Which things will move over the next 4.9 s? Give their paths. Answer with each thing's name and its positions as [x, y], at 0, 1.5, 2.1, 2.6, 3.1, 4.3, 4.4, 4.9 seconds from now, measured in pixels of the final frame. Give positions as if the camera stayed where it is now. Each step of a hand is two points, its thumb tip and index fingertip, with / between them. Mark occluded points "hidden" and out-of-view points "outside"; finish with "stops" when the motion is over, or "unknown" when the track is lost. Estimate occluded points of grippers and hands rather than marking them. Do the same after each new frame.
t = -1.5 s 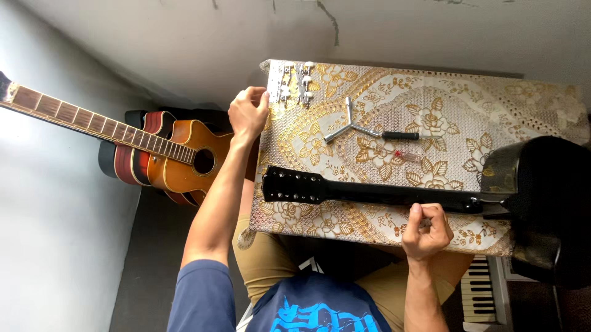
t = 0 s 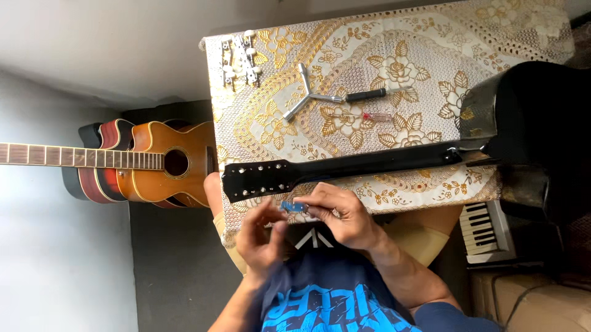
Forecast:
perforated metal tuner plate: [294, 207] [257, 213] [264, 209] [251, 192] [254, 191] [298, 156] stops
left hand: [280, 222]/[268, 200] [226, 225]/[229, 226] [244, 215]/[247, 214] [217, 211]/[226, 210] [223, 209]/[231, 207] [242, 218]/[250, 218] [249, 218]/[258, 220] [298, 216]/[299, 209]
right hand: [307, 209]/[295, 200] [332, 47]/[337, 57] [281, 219]/[270, 202] [263, 195]/[262, 185] [266, 192]/[266, 186] [324, 121]/[330, 121] [325, 122]/[329, 121] [303, 214]/[304, 211]

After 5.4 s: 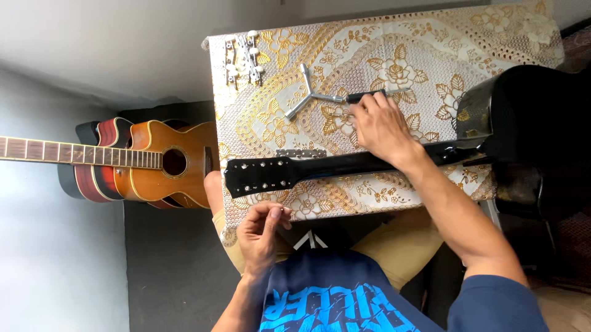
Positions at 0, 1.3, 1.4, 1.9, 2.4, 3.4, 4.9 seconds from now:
perforated metal tuner plate: [301, 153] [301, 153] [301, 153] [301, 153] [307, 154] [269, 181] [248, 190]
left hand: [276, 209]/[280, 207] [279, 206]/[283, 205] [282, 206]/[284, 205] [291, 205]/[297, 206] [296, 148]/[293, 145] [255, 178]/[252, 179] [241, 194]/[236, 184]
right hand: [354, 119]/[355, 113] [314, 208]/[291, 206] [314, 207]/[291, 204] [318, 212]/[294, 203] [360, 201]/[346, 188] [295, 200]/[274, 198] [268, 191]/[241, 193]

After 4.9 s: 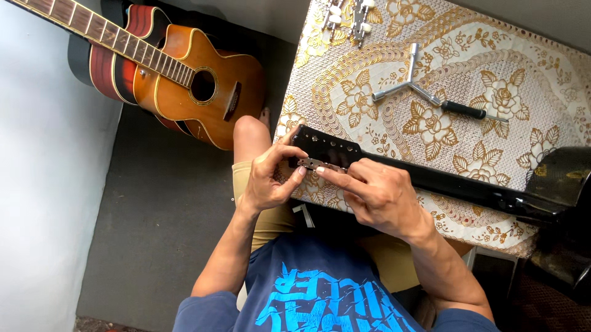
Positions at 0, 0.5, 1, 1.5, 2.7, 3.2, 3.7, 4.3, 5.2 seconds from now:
perforated metal tuner plate: [320, 166] [315, 162] [311, 162] [314, 164] hidden hidden hidden hidden [305, 168]
right hand: [347, 179]/[319, 170] [340, 182]/[315, 173] [355, 176]/[325, 160] [333, 166]/[314, 165] [311, 168]/[319, 165] [313, 175]/[311, 167] [328, 178]/[292, 161] [309, 181]/[290, 155] [311, 182]/[338, 173]

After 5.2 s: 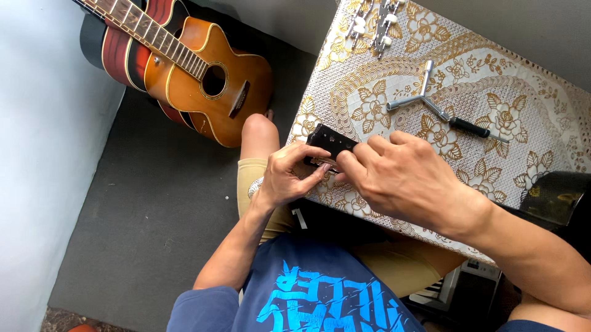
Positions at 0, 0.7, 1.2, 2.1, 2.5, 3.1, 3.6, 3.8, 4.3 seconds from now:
perforated metal tuner plate: [323, 164] [325, 162] [326, 163] [358, 166] stops
small red and clear screwdriver: hidden hidden hidden [455, 186] [455, 207] [457, 211] [460, 211] [461, 211] [466, 205]
left hand: [329, 165]/[328, 156] [317, 167]/[318, 133] [325, 169]/[326, 155] [320, 161]/[311, 125] [319, 95]/[323, 90] [342, 26]/[347, 19] [348, 31]/[343, 27] [343, 31]/[342, 27] [339, 70]/[335, 60]
right hand: [333, 176]/[359, 170] [353, 173]/[362, 179] [354, 174]/[356, 180] [442, 167]/[442, 161] [450, 181]/[450, 179] [455, 181]/[454, 177] [460, 184]/[456, 180] [458, 182]/[457, 178] [454, 189]/[470, 181]

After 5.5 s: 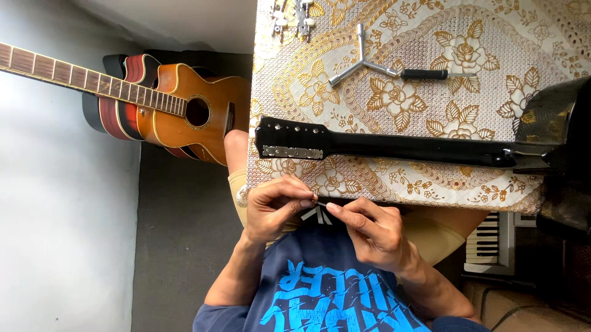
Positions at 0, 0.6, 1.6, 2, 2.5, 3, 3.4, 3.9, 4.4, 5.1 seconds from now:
small red and clear screwdriver: [324, 206] hidden [351, 157] [343, 154] [336, 153] [332, 153] [328, 153] [323, 152] [323, 154] [337, 154]
left hand: [314, 203]/[311, 196] [316, 201]/[316, 183] [312, 156]/[312, 147] [312, 156]/[312, 147] [315, 156]/[311, 146] [313, 156]/[311, 146] [317, 156]/[314, 150] [319, 156]/[318, 151] [313, 157]/[315, 143] [313, 156]/[314, 147]
right hand: [346, 213]/[327, 207] [352, 208]/[323, 198] [359, 162]/[339, 156] [348, 157]/[335, 154] [336, 154]/[327, 149] [324, 154]/[329, 152] [325, 155]/[325, 150] [340, 158]/[339, 160] [333, 160]/[337, 158] [339, 153]/[347, 151]

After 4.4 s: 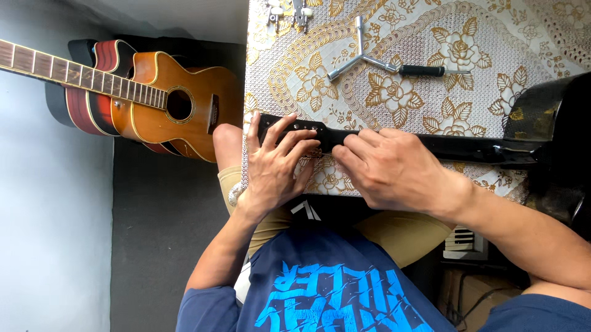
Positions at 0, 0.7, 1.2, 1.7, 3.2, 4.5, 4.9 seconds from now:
small red and clear screwdriver: [329, 154] [343, 154] [343, 155] [342, 157] [339, 155] [337, 154] [337, 150]
right hand: [341, 160]/[344, 158] [346, 152]/[353, 151] [332, 162]/[363, 157] [337, 160]/[358, 158] [340, 167]/[354, 156] [331, 161]/[360, 159] [347, 154]/[355, 159]

